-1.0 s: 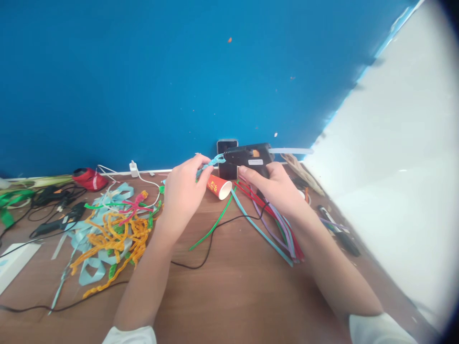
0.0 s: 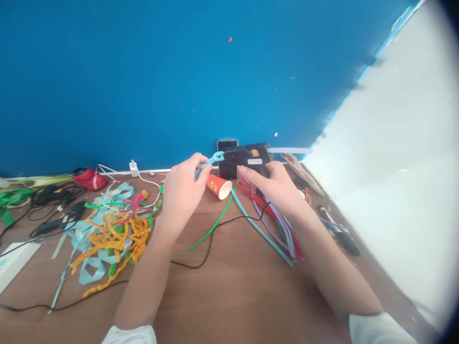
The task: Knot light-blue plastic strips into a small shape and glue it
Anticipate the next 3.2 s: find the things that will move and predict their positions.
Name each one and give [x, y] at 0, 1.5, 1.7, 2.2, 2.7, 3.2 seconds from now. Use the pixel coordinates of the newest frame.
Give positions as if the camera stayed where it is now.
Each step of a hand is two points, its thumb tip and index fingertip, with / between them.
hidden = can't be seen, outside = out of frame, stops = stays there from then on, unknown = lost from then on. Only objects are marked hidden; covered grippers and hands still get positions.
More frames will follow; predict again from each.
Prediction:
black hot glue gun: [250, 158] [251, 158] [250, 158] [251, 158] [252, 157] [246, 169]
knotted light-blue strip shape: [217, 157] [220, 159] [220, 159] [219, 158] [217, 156] [208, 151]
left hand: [211, 166]/[210, 166] [211, 166]/[212, 166] [211, 166]/[213, 166] [210, 166]/[211, 166] [208, 165]/[208, 165] [199, 161]/[198, 158]
right hand: [240, 168]/[254, 185] [241, 167]/[253, 183] [240, 168]/[251, 182] [241, 167]/[254, 183] [242, 166]/[254, 183] [244, 177]/[248, 173]

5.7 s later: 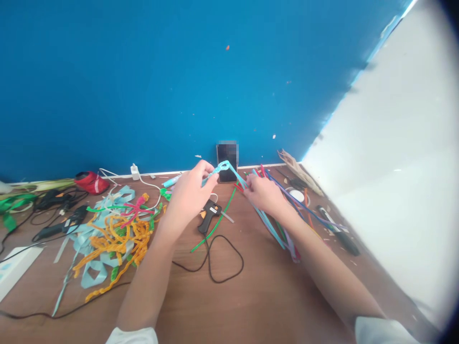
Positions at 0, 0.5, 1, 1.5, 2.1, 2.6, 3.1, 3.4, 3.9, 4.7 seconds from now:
knotted light-blue strip shape: [223, 166] [222, 163] [223, 163] [231, 162] [231, 162] [232, 163] [232, 165] [232, 167] [232, 172] [253, 196]
light-blue strip: [253, 200] [281, 145] [261, 160] [237, 178] [237, 178] [238, 177] [239, 177] [240, 178] [239, 180] [251, 183]
left hand: [217, 175]/[215, 176] [219, 175]/[215, 176] [220, 173]/[218, 182] [227, 171]/[227, 185] [224, 163]/[230, 185] [223, 162]/[233, 185] [224, 161]/[233, 186] [225, 161]/[232, 189] [223, 163]/[220, 199] [250, 189]/[245, 215]
right hand: [248, 188]/[247, 184] [283, 152]/[274, 150] unknown

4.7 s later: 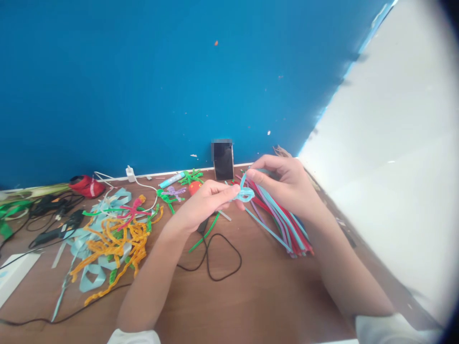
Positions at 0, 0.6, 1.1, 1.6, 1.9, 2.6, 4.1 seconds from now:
knotted light-blue strip shape: [245, 194] [240, 178] [235, 175] [233, 175] [236, 177] [241, 180] [246, 196]
left hand: [242, 187]/[238, 212] [237, 175]/[233, 190] [230, 171]/[229, 189] [229, 170]/[222, 190] [231, 174]/[221, 193] [235, 175]/[228, 198] [244, 187]/[225, 206]
right hand: [248, 172]/[249, 181] [248, 187]/[244, 197] [242, 192]/[243, 202] [236, 188]/[240, 199] [235, 183]/[247, 193] [249, 171]/[252, 183] [244, 182]/[255, 192]

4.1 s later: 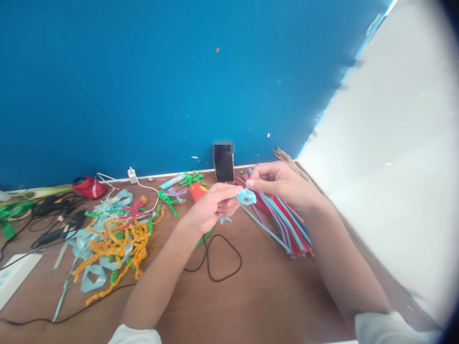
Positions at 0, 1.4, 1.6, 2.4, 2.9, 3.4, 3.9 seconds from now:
knotted light-blue strip shape: [246, 197] [236, 175] [243, 186] [245, 184] [233, 174] [240, 180] [236, 178]
left hand: [244, 188]/[226, 206] [232, 171]/[228, 190] [239, 181]/[226, 199] [240, 177]/[234, 199] [227, 168]/[226, 188] [235, 175]/[229, 195] [233, 176]/[235, 187]
right hand: [244, 183]/[255, 192] [232, 191]/[245, 204] [242, 188]/[252, 195] [254, 175]/[262, 191] [236, 191]/[250, 205] [238, 188]/[243, 195] [239, 184]/[229, 178]

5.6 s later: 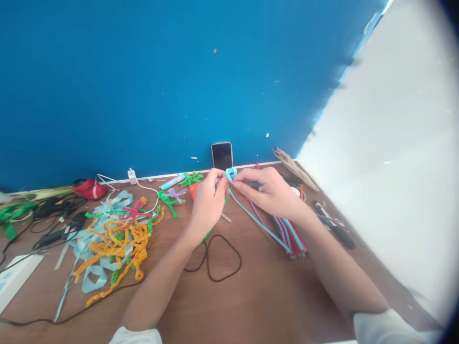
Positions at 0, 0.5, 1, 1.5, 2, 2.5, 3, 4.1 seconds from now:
knotted light-blue strip shape: [231, 174] [233, 176] [230, 175] [230, 180] [240, 190] [236, 177] [231, 171] [230, 174]
left hand: [230, 176]/[229, 183] [227, 173]/[228, 191] [229, 174]/[224, 188] [226, 177]/[226, 192] [234, 189]/[222, 201] [234, 181]/[229, 192] [229, 174]/[229, 184] [230, 173]/[224, 189]
right hand: [236, 184]/[236, 193] [239, 189]/[240, 198] [238, 186]/[237, 192] [239, 183]/[247, 187] [243, 176]/[249, 184] [245, 176]/[245, 185] [234, 181]/[233, 189] [230, 185]/[232, 194]

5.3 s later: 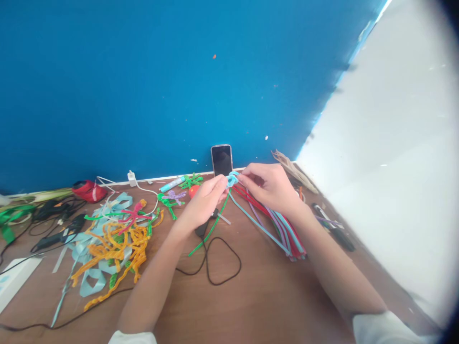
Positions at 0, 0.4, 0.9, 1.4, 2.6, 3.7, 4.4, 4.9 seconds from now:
left hand: [229, 178]/[227, 192] [232, 183]/[226, 194] [230, 186]/[233, 194] [226, 186]/[227, 196] [233, 185]/[223, 196] [231, 187]/[231, 195] [229, 178]/[232, 184] [231, 179]/[234, 188]
right hand: [240, 177]/[242, 184] [239, 178]/[241, 185] [242, 174]/[238, 177] [239, 178]/[235, 181] [239, 178]/[236, 182] [242, 177]/[239, 181] [244, 174]/[240, 173] [233, 183]/[226, 178]

